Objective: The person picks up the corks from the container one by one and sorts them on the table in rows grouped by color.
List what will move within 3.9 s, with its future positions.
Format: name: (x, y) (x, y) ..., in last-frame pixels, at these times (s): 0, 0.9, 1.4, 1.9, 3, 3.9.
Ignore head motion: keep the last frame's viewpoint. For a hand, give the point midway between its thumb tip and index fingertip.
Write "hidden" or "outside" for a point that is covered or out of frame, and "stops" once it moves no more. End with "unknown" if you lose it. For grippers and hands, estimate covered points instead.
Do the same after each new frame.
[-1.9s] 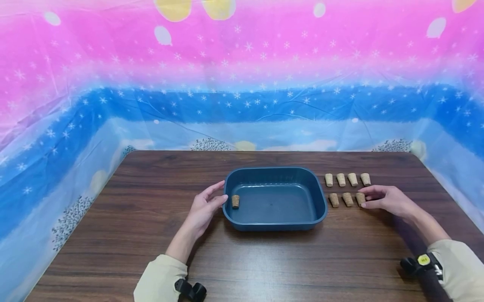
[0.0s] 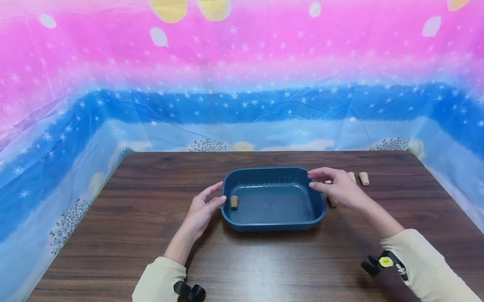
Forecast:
dark brown cork: (234, 202) (234, 202) (234, 202) (234, 202) (242, 189) (275, 187)
right hand: (301, 178) (243, 194) (231, 195) (229, 200) (236, 187) (268, 184)

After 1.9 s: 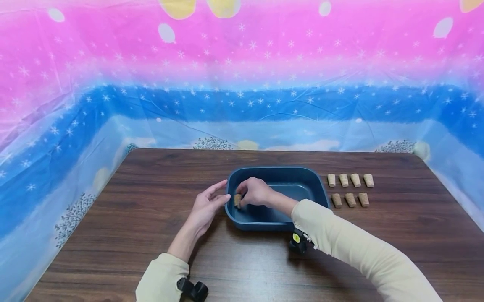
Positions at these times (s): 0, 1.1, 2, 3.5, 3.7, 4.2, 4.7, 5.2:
dark brown cork: (237, 200) (247, 187) (280, 186) (336, 178) (345, 178) (363, 182) (373, 189) (377, 198)
right hand: (233, 198) (240, 186) (272, 184) (328, 175) (336, 175) (354, 179) (363, 186) (366, 194)

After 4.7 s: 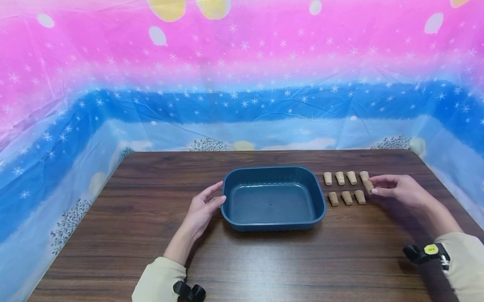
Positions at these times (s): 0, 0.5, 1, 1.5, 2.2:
dark brown cork: (369, 186) (373, 195) (373, 196) (374, 197) hidden

